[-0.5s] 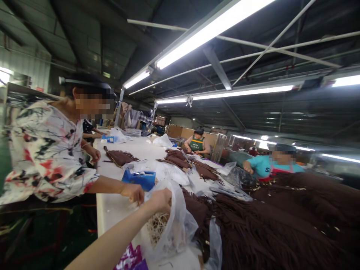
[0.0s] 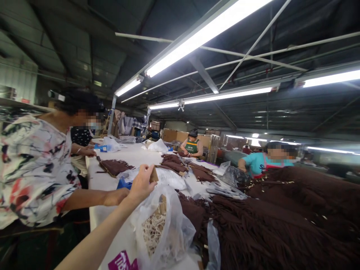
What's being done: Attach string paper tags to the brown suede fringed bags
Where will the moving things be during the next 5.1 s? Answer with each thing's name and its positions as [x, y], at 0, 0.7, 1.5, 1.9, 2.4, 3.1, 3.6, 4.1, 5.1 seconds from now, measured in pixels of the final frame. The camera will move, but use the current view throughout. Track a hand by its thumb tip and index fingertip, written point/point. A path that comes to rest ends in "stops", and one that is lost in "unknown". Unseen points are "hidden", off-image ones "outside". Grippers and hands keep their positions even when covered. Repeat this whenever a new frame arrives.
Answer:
brown paper tag with white string: [153, 175] outside outside outside outside outside outside hidden hidden
left hand: [154, 182]/[156, 167] outside/[291, 269] outside outside outside outside outside outside outside

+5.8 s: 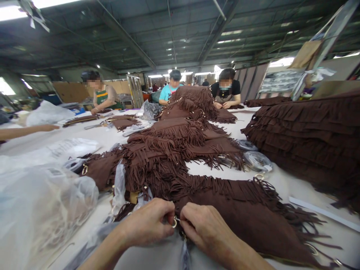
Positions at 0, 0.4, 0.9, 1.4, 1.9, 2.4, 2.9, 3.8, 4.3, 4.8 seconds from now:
brown paper tag with white string: hidden hidden hidden [176, 213] [167, 255] [167, 256] [159, 267] [181, 204] [160, 198] [145, 231]
left hand: [168, 229]/[168, 229] [171, 225]/[172, 227] [173, 221]/[179, 217] [171, 201]/[178, 199] [172, 217]/[177, 218] [175, 214]/[177, 221] [173, 212]/[171, 211] [170, 197]/[168, 197] [149, 192]/[161, 187] [109, 220]/[124, 216]
right hand: [185, 221]/[184, 225] [182, 222]/[182, 226] [182, 225]/[181, 227] [180, 218]/[177, 218] [178, 208]/[177, 215] [178, 207]/[178, 216] [164, 269]/[169, 262] [184, 202]/[182, 209] [183, 196]/[185, 211] [182, 206]/[180, 213]

